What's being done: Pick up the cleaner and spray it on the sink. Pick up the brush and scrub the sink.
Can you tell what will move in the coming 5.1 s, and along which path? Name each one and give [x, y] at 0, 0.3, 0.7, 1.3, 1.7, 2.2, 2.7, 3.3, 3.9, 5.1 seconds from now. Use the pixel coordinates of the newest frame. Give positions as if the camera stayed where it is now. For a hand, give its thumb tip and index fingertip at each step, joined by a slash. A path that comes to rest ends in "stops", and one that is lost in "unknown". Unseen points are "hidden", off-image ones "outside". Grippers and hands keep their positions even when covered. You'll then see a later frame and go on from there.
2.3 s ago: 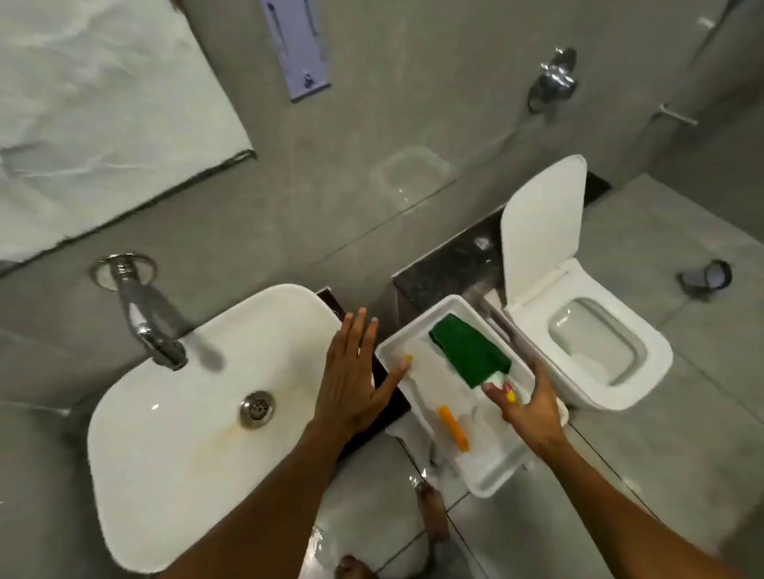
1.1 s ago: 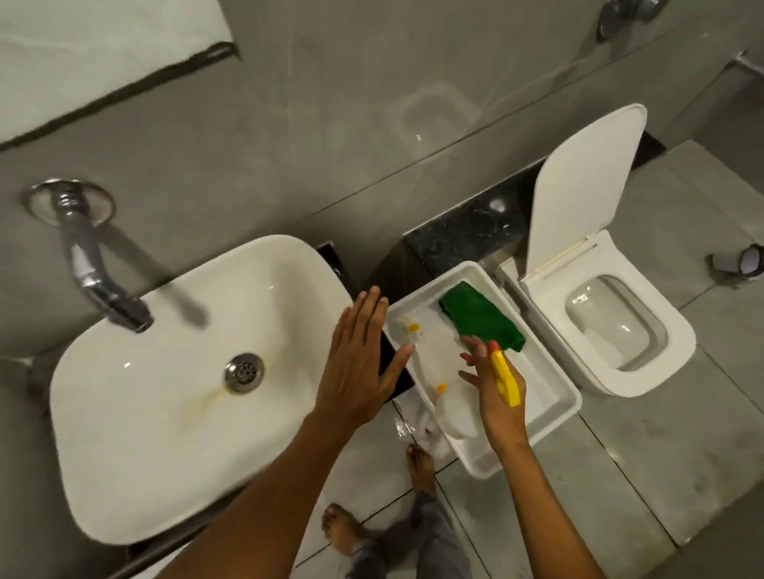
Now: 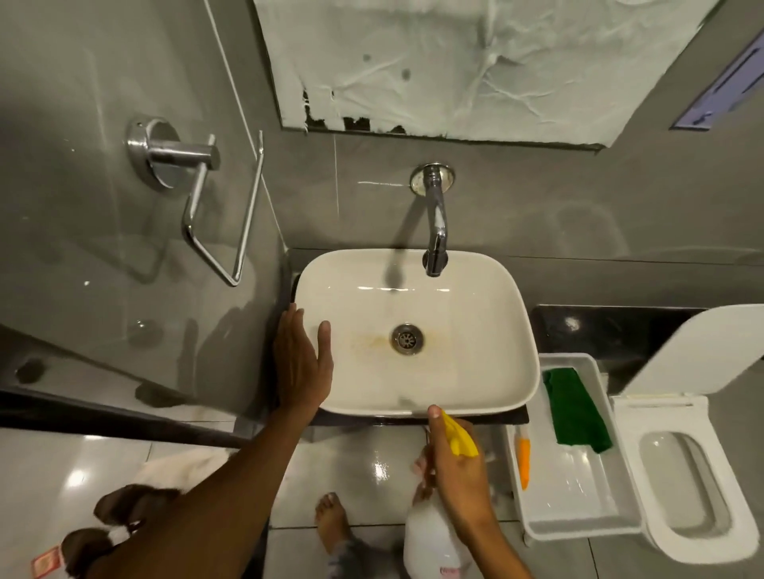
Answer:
white spray bottle with yellow trigger head: [441, 511] [444, 515] [472, 509] [460, 524] [449, 514] [486, 503] [453, 531] [471, 482] [581, 481] [599, 477]
left hand: [323, 324]/[301, 311] [327, 327]/[306, 313] [335, 331]/[313, 311] [334, 331]/[314, 313] [334, 331]/[315, 314] [334, 331]/[315, 317] [335, 332]/[316, 319] [344, 332]/[328, 314] [525, 350]/[503, 314] [568, 384]/[554, 343]
right hand: [437, 411]/[432, 429] [446, 413]/[438, 431] [495, 411]/[486, 424] [458, 417]/[451, 440] [445, 412]/[445, 437] [511, 410]/[504, 431] [449, 427]/[446, 462] [480, 398]/[478, 413] [622, 423]/[608, 437] [614, 460]/[631, 474]

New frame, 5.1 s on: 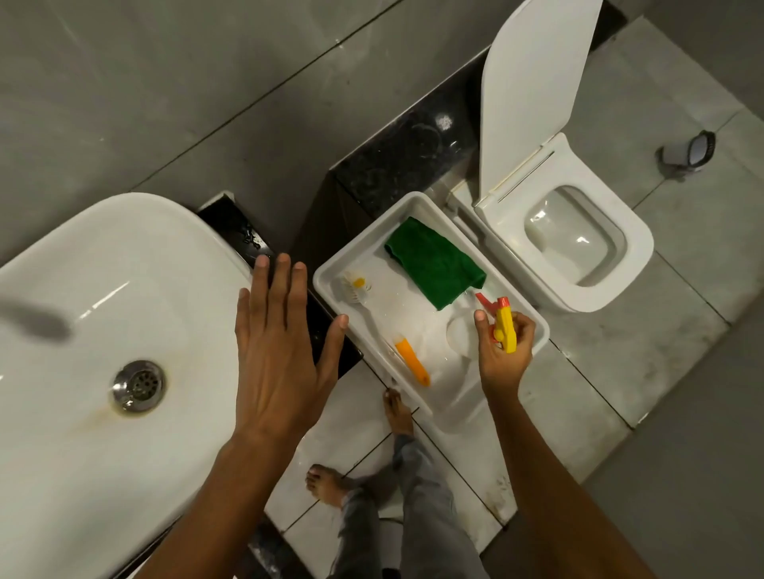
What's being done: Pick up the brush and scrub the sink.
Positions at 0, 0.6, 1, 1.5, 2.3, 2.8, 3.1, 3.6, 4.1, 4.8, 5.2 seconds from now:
white scrub brush with orange handle: [386, 334] [379, 325] [397, 316] [287, 327] [166, 424] [190, 365] [70, 503] [83, 491] [193, 359] [46, 574] [95, 470]
left hand: [339, 313]/[293, 264] [333, 313]/[291, 265] [343, 327]/[290, 267] outside outside outside outside outside outside outside outside
right hand: [479, 313]/[503, 310] [392, 341]/[399, 347] [407, 337]/[414, 345] [283, 393]/[314, 395] [165, 484]/[194, 447] [176, 420]/[207, 391] [79, 545]/[88, 527] [67, 542]/[100, 535] [159, 397]/[206, 383] outside [18, 556]/[125, 504]

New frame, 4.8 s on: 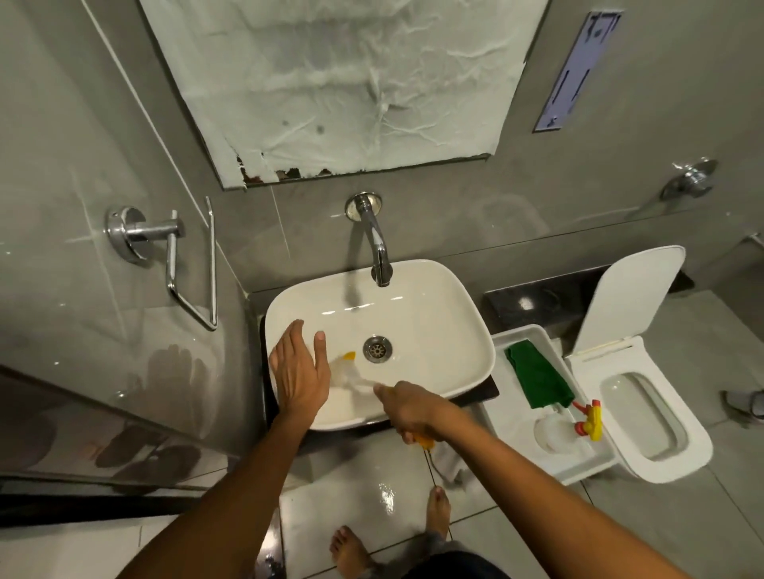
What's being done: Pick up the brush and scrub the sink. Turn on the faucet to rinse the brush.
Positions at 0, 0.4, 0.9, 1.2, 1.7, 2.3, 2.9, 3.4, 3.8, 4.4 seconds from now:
white scrub brush with orange handle: [376, 390] [407, 360] [408, 369] [411, 369] [410, 367] [415, 368] [414, 356] [414, 359] [413, 354] [408, 349]
left hand: [316, 335]/[304, 328] [405, 277]/[369, 298] [394, 270]/[376, 278] [388, 275]/[371, 286] [388, 276]/[372, 283] [388, 273]/[375, 285] [395, 274]/[378, 276] [390, 271]/[386, 270] [397, 268]/[380, 269] [396, 265]/[376, 266]
right hand: [388, 397]/[389, 419] [405, 364]/[418, 378] [407, 375]/[417, 387] [412, 375]/[417, 390] [419, 375]/[416, 390] [427, 375]/[407, 379] [431, 361]/[413, 371] [425, 367]/[415, 372] [415, 366]/[415, 359] [411, 358]/[415, 367]

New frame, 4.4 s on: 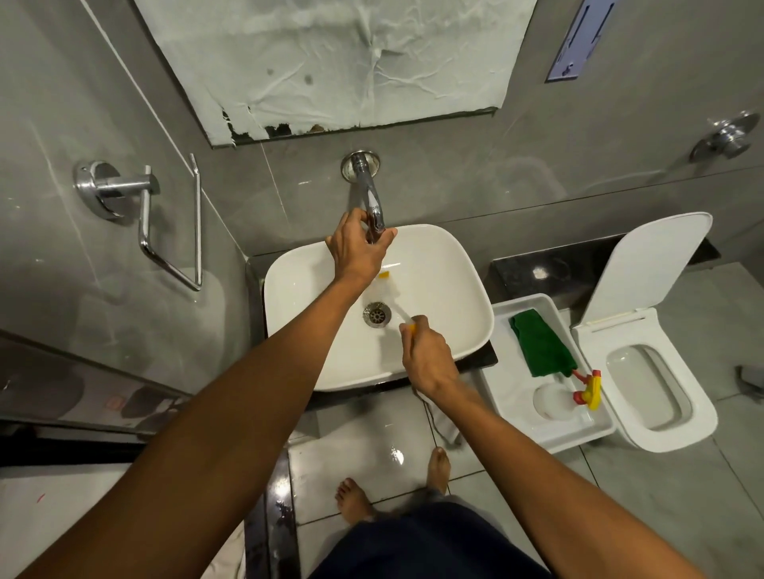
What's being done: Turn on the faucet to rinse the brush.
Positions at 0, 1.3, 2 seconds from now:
white scrub brush with orange handle: [403, 315] [530, 356] [506, 357]
left hand: [392, 229]/[372, 230] [524, 317]/[498, 284] [510, 310]/[496, 288]
right hand: [405, 324]/[410, 334] [545, 361]/[535, 368] [516, 372]/[516, 367]

